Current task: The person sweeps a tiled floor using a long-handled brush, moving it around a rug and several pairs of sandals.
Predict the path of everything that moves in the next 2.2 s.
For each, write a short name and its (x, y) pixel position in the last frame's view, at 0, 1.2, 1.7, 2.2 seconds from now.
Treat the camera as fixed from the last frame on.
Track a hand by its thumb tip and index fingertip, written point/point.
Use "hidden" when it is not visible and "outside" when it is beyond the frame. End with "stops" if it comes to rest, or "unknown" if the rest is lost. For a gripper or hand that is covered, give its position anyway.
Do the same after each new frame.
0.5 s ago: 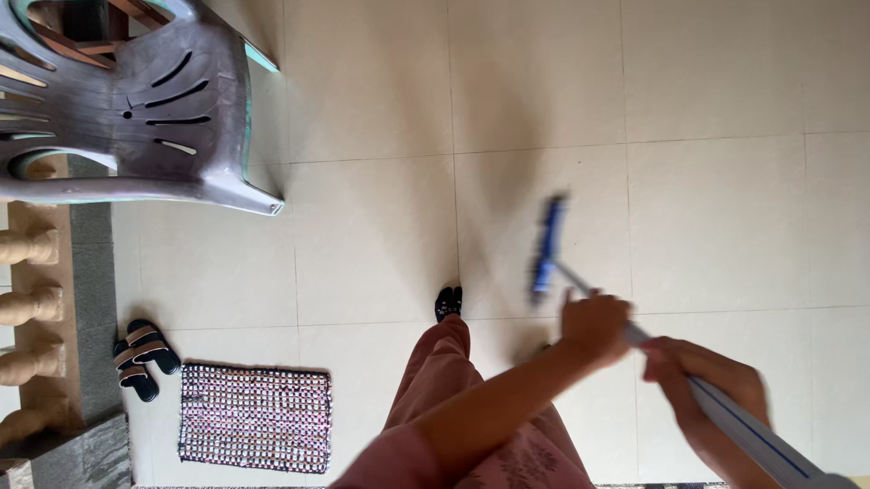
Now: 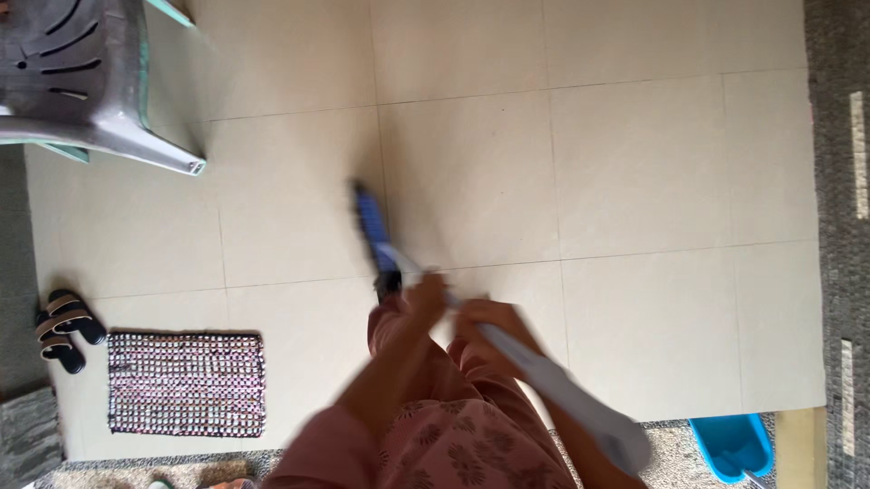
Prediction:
blue broom with long grey handle: (405, 264) (676, 358) (488, 380) (675, 348)
left hand: (476, 313)/(474, 302) (693, 405)/(693, 396) (535, 399)/(523, 394) (722, 401)/(701, 398)
right hand: (451, 331)/(448, 330) (718, 457)/(714, 448) (585, 432)/(574, 426) (800, 479)/(781, 485)

